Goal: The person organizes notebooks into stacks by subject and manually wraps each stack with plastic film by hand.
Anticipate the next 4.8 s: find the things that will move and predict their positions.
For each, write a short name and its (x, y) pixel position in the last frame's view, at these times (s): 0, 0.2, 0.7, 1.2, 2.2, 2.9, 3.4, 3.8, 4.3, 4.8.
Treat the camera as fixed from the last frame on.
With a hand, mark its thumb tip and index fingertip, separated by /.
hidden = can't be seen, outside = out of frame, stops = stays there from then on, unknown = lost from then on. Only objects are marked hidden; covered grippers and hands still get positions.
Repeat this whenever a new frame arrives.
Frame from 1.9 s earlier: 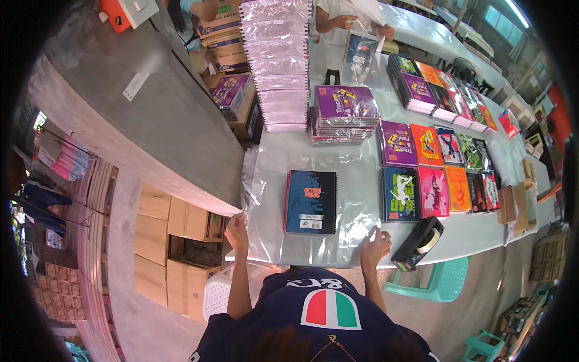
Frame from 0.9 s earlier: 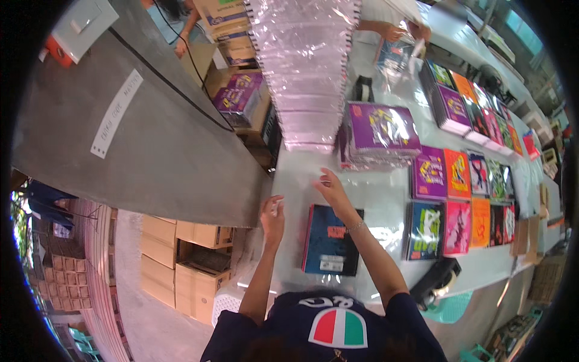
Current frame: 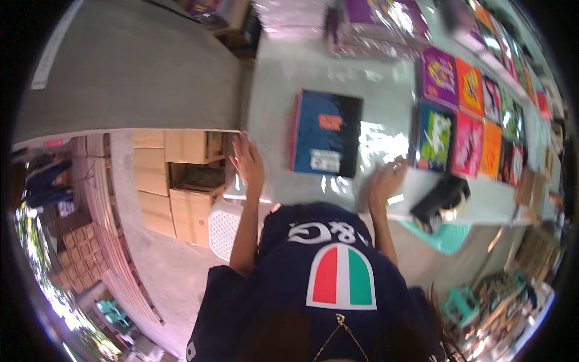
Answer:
clear plastic wrapping sheet: (324, 135) (323, 134) (323, 136) (332, 144) (334, 151) (326, 139) (327, 136) (327, 139) (329, 133) (330, 131)
left hand: (254, 145)/(242, 134) (255, 144)/(245, 132) (259, 191)/(255, 180) (379, 215)/(383, 200) (389, 202)/(386, 193) (250, 171)/(258, 170) (246, 173)/(252, 166) (282, 170)/(280, 152) (298, 166)/(287, 150) (266, 125)/(242, 113)
right hand: (381, 165)/(400, 156) (375, 164)/(390, 151) (381, 182)/(391, 176) (399, 190)/(398, 193) (401, 184)/(417, 166) (390, 187)/(407, 171) (399, 183)/(411, 168) (358, 178)/(364, 166) (348, 170)/(358, 162) (392, 140)/(410, 142)

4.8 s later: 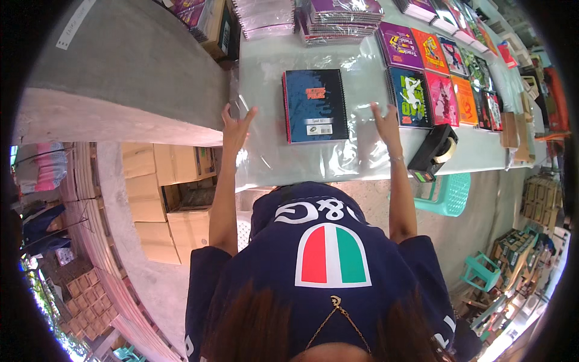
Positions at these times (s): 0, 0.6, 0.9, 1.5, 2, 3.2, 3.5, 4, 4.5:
left hand: (255, 115)/(230, 112) (267, 96)/(265, 85) (270, 95)/(264, 98) (307, 96)/(305, 102) (314, 102)/(311, 106) (323, 132)/(317, 86) (324, 135)/(317, 88) (309, 116)/(303, 79) (298, 112)/(296, 92)
right hand: (370, 107)/(387, 106) (362, 100)/(356, 92) (356, 96)/(355, 98) (322, 103)/(325, 106) (318, 104)/(316, 105) (320, 99)/(321, 103) (317, 102)/(318, 107) (314, 120)/(310, 94) (419, 151)/(433, 153)

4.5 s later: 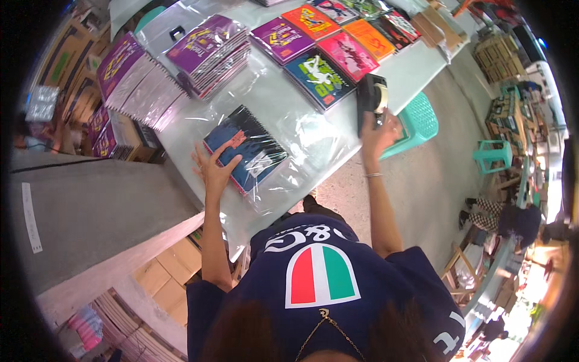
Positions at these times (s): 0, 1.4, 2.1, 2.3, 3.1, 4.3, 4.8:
left hand: (242, 158)/(230, 142) (246, 154)/(232, 139) (226, 144)/(216, 147) (225, 146)/(210, 146) (229, 177)/(223, 171) (252, 180)/(185, 206) (261, 165)/(198, 183)
right hand: (363, 120)/(377, 112) (246, 143)/(250, 140) (255, 119)/(262, 111) (260, 120)/(258, 111) (274, 135)/(263, 107) (247, 114)/(220, 96) (292, 90)/(296, 66)

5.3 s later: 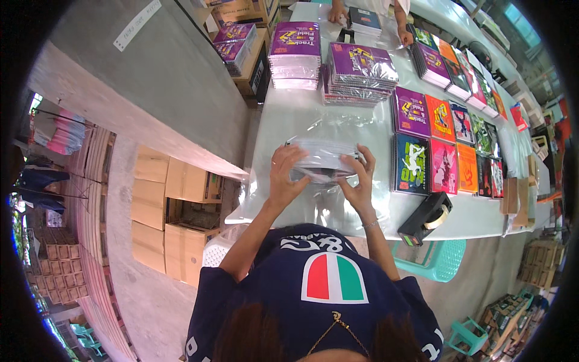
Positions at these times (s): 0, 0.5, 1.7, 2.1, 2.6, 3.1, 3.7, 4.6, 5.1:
clear plastic wrapping sheet: (321, 157) (323, 156) (328, 163) (328, 166) (329, 170) (327, 167) (325, 164) (328, 169) (329, 164)
left hand: (314, 173)/(304, 152) (311, 163)/(308, 153) (311, 169)/(331, 155) (314, 168)/(332, 157) (314, 167)/(332, 155) (315, 169)/(334, 158) (311, 167)/(339, 169) (320, 177)/(337, 163) (318, 165)/(335, 110)
right hand: (333, 179)/(343, 157) (340, 162)/(341, 149) (339, 175)/(332, 158) (425, 239)/(424, 237) (422, 242)/(417, 241) (379, 221)/(373, 222) (324, 179)/(324, 189) (322, 174)/(322, 180) (309, 178)/(308, 169)

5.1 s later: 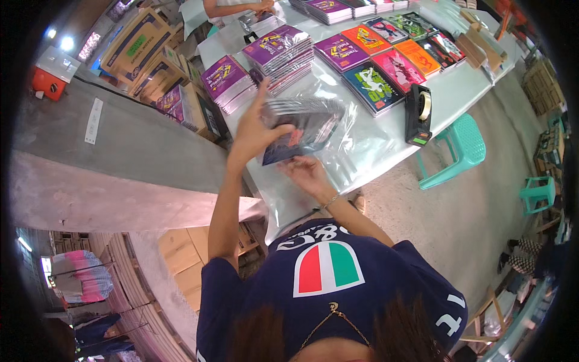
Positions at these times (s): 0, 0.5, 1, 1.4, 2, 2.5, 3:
left hand: (294, 132)/(274, 86) (308, 158)/(284, 133) (295, 136)/(286, 123) (289, 139)/(278, 125) (301, 150)/(274, 139) (302, 142)/(299, 137) (294, 121)/(279, 109)
right hand: (301, 155)/(296, 150) (335, 141)/(332, 110) (339, 107)/(334, 98) (336, 105)/(334, 98) (335, 143)/(331, 111) (322, 140)/(318, 123) (316, 118)/(308, 110)

